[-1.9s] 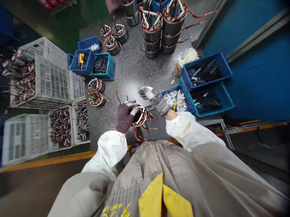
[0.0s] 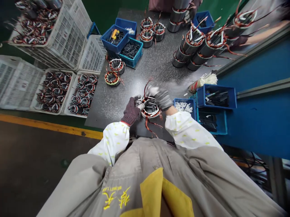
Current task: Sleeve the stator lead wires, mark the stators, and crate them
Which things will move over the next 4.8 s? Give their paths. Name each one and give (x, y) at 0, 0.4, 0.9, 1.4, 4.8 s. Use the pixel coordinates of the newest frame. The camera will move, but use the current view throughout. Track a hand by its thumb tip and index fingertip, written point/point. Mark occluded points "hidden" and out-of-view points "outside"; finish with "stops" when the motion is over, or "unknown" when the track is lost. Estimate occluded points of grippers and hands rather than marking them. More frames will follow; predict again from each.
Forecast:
copper-wound stator with lead wires: (150, 107) (150, 107) (122, 101) stops
copper-wound stator with lead wires: hidden hidden (148, 109) (149, 109) (145, 92)
left hand: (142, 105)/(139, 97) (156, 117)/(154, 113) (130, 106)/(128, 102) (147, 110)/(149, 106) (146, 97)/(144, 95)
right hand: (146, 83)/(149, 93) (180, 77)/(171, 85) (151, 115)/(151, 113) (147, 116)/(150, 113) (151, 122)/(149, 123)

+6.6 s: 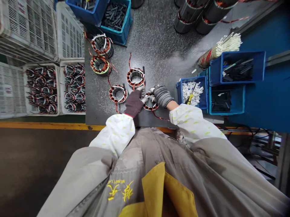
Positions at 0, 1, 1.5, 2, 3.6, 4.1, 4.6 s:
copper-wound stator with lead wires: (151, 101) (153, 103) (152, 103) (151, 104) (116, 99) (111, 95) (111, 95)
handful of small white markers: hidden (175, 76) (167, 85) (163, 86) (153, 87) (192, 103) hidden
right hand: (151, 97)/(151, 93) (169, 71)/(163, 77) (162, 80)/(161, 84) (157, 82)/(154, 83) (148, 86)/(147, 86) (198, 94)/(186, 94) (205, 108)/(196, 103)

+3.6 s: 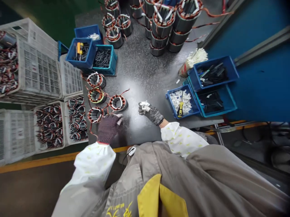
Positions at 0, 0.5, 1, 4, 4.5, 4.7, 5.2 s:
handful of small white markers: (145, 106) (184, 113) hidden hidden hidden hidden hidden
left hand: (122, 121)/(123, 118) (173, 103)/(175, 99) unknown
right hand: (140, 106)/(140, 106) (186, 104)/(177, 105) (198, 115)/(189, 111) unknown

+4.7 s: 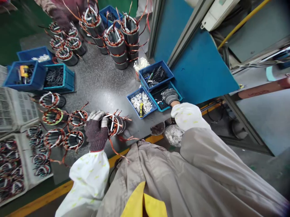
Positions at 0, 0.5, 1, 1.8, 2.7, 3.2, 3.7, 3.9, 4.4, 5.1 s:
black insulating sleeve: hidden (127, 112) (113, 116) (118, 111) stops
left hand: (104, 120)/(104, 115) (106, 119)/(106, 115) (105, 118)/(105, 115) (105, 117)/(104, 115) (105, 117)/(104, 115) (105, 116)/(104, 115) (105, 116)/(104, 114) (105, 117)/(104, 115) (103, 114)/(102, 111) (104, 114)/(102, 112)
right hand: (161, 95)/(164, 97) (127, 111)/(129, 112) (112, 117)/(113, 116) (148, 102)/(147, 101) (123, 110)/(121, 110) (162, 99)/(163, 100) unknown

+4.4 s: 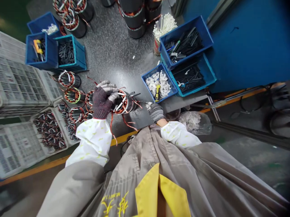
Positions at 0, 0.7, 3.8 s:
copper-wound stator with lead wires: (120, 102) (120, 102) (106, 115)
left hand: (116, 95)/(115, 92) (116, 94)/(115, 92) (111, 106)/(107, 96)

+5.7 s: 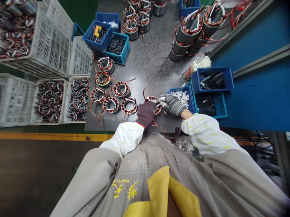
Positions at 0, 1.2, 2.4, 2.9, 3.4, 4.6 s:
copper-wound stator with lead wires: (153, 106) (150, 105) (151, 105) (146, 88) (142, 87) (142, 87)
copper-wound stator with lead wires: hidden hidden hidden (149, 108) (151, 108) (155, 112)
left hand: (152, 109)/(154, 106) (143, 103)/(140, 96) (156, 115)/(155, 106) (147, 92)/(144, 88) (150, 112)/(153, 108) (151, 107)/(152, 104)
right hand: (160, 103)/(157, 102) (149, 102)/(149, 99) unknown

